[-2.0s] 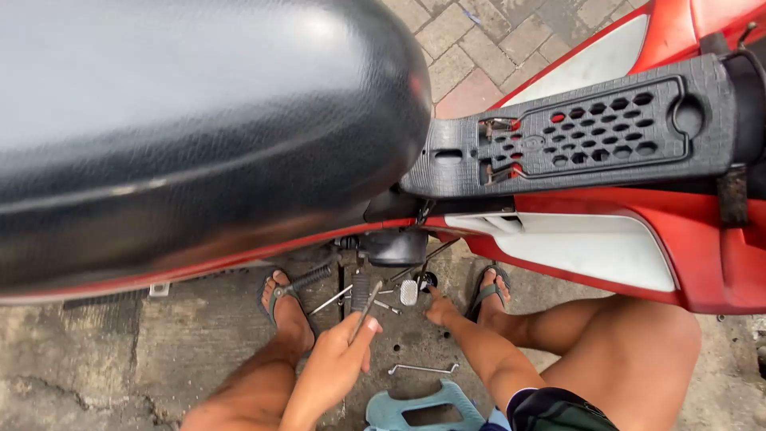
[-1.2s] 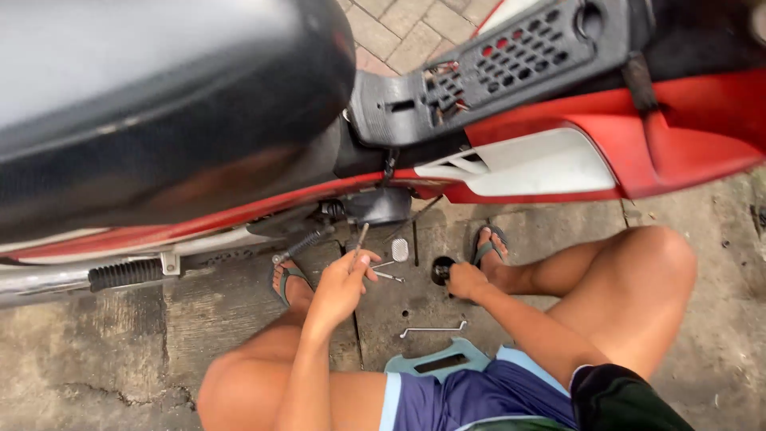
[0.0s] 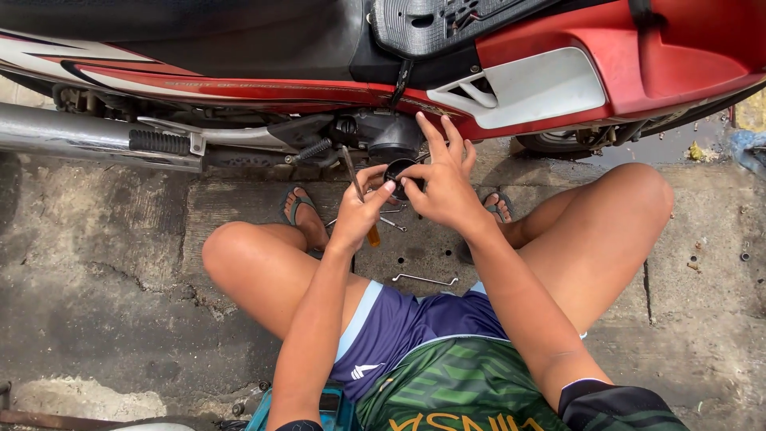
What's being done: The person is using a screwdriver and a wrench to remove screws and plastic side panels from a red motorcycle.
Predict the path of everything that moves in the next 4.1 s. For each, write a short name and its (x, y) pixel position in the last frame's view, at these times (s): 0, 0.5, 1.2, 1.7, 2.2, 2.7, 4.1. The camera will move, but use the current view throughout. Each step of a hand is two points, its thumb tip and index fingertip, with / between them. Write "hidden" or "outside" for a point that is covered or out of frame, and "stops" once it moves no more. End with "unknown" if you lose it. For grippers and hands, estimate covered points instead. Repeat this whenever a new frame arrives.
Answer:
yellow-handled screwdriver: (360, 195) (367, 189) (364, 180) (385, 214) (396, 225) (384, 165) (345, 141)
small round black cup: (403, 178) (399, 180) (392, 170) (401, 217) (417, 230) (450, 217) (429, 203)
left hand: (392, 184)/(386, 168) (397, 181)/(391, 171) (382, 177)/(382, 165) (389, 218)/(389, 209) (405, 222)/(401, 227) (394, 151)/(409, 169) (361, 141)/(372, 146)
right hand: (405, 182)/(401, 182) (403, 187)/(400, 183) (461, 152)/(462, 147) (468, 214)/(454, 210) (423, 225)/(423, 219) (457, 217)/(462, 217) (403, 143)/(404, 144)

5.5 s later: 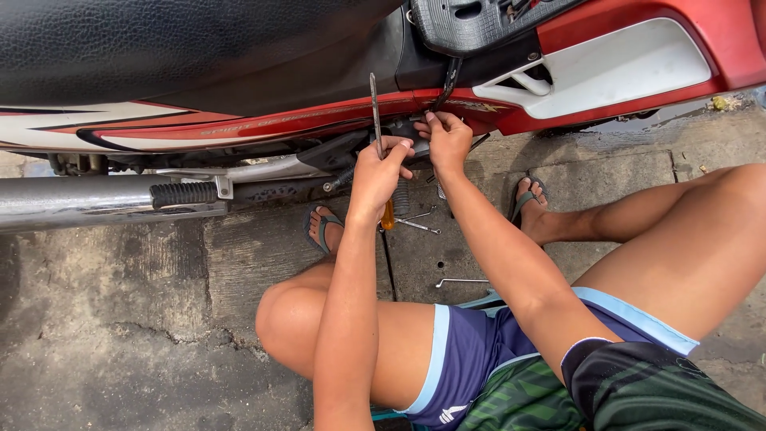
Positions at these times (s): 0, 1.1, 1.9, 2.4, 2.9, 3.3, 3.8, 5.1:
yellow-handled screwdriver: (379, 148) (395, 152) (393, 156) stops

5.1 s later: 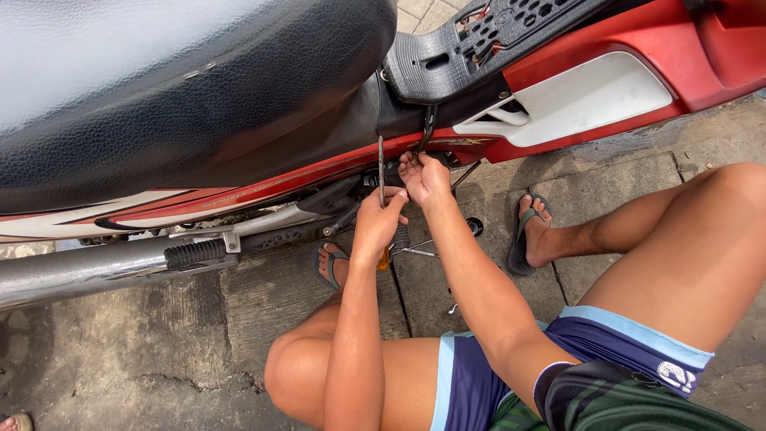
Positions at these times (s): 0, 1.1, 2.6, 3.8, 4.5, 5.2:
yellow-handled screwdriver: (382, 199) (381, 198) (386, 198) (409, 176) (404, 173) (446, 206)
left hand: (402, 193)/(403, 192) (400, 192)/(402, 190) (405, 193)/(405, 192) (411, 180)/(409, 158) (419, 176)/(410, 153) (414, 160)/(417, 154)
right hand: (420, 154)/(414, 152) (419, 152)/(410, 153) (409, 154)/(414, 155) (411, 159)/(414, 165) (413, 156)/(411, 162) (447, 233)/(450, 225)

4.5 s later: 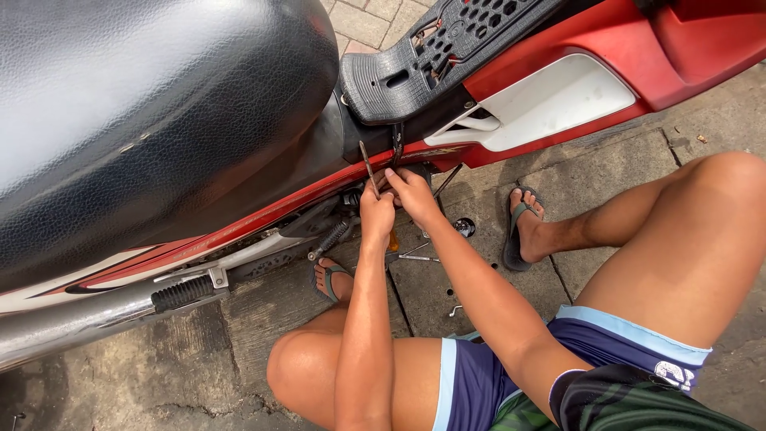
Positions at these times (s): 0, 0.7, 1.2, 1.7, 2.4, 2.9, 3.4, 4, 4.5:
yellow-handled screwdriver: (376, 189) (423, 216) (418, 225) (415, 224) (412, 231) stops
left hand: (390, 191)/(380, 168) (383, 177)/(388, 167) (380, 175)/(385, 168) (378, 174)/(382, 168) (381, 172)/(387, 166) (386, 173)/(391, 167) stops
right hand: (383, 171)/(384, 175) (427, 244)/(430, 234) (425, 251)/(427, 243) (416, 251)/(424, 239) (419, 241)/(409, 247) (419, 240)/(411, 248) (414, 242)/(416, 246) (421, 240)/(419, 249) (414, 240)/(416, 249)

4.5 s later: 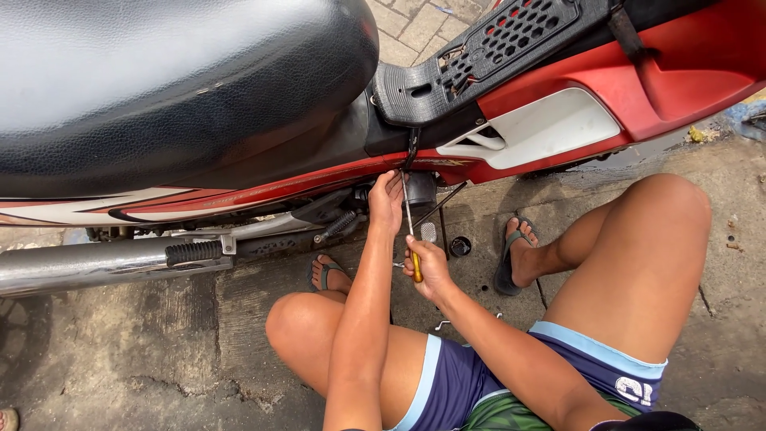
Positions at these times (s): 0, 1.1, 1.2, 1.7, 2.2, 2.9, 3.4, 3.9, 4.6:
left hand: (395, 170)/(398, 166) (405, 189)/(414, 188) (407, 190)/(415, 189) (403, 195)/(411, 193) (407, 200)/(415, 198) (412, 201)/(416, 201) (405, 200)/(413, 202) stops
right hand: (410, 236)/(410, 245) (421, 232)/(411, 245) (427, 231)/(410, 244) (420, 230)/(409, 242) (415, 231)/(409, 241) (421, 231)/(417, 241) (418, 236)/(404, 240) (414, 234)/(401, 241) (420, 233)/(412, 242)

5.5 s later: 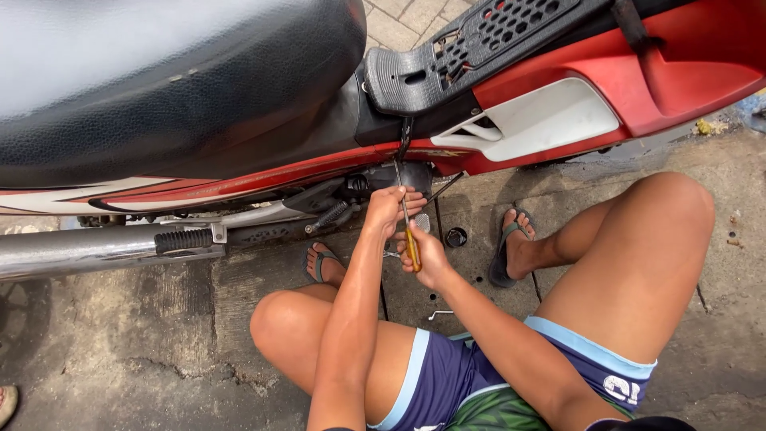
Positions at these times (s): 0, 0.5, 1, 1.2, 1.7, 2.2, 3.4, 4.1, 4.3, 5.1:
yellow-handled screwdriver: (407, 218) (412, 214) (408, 215) (414, 215) (454, 246) (425, 227) (403, 212) (402, 206) (396, 198) (400, 214)
left hand: (402, 187)/(413, 189) (405, 188)/(415, 188) (402, 188)/(409, 186) (394, 180)/(390, 173) (408, 145)/(401, 141) (370, 192)/(367, 186) (370, 209)/(366, 205) (384, 209)/(376, 206) (405, 203)/(393, 198) (401, 195)/(406, 194)
right hand: (414, 220)/(395, 235) (420, 224)/(406, 229) (415, 224)/(401, 222) (424, 234)/(414, 233) (458, 273)/(457, 267) (434, 242)/(422, 238) (403, 223)/(400, 217) (402, 223)/(406, 211) (393, 224)/(389, 215) (399, 231)/(403, 235)

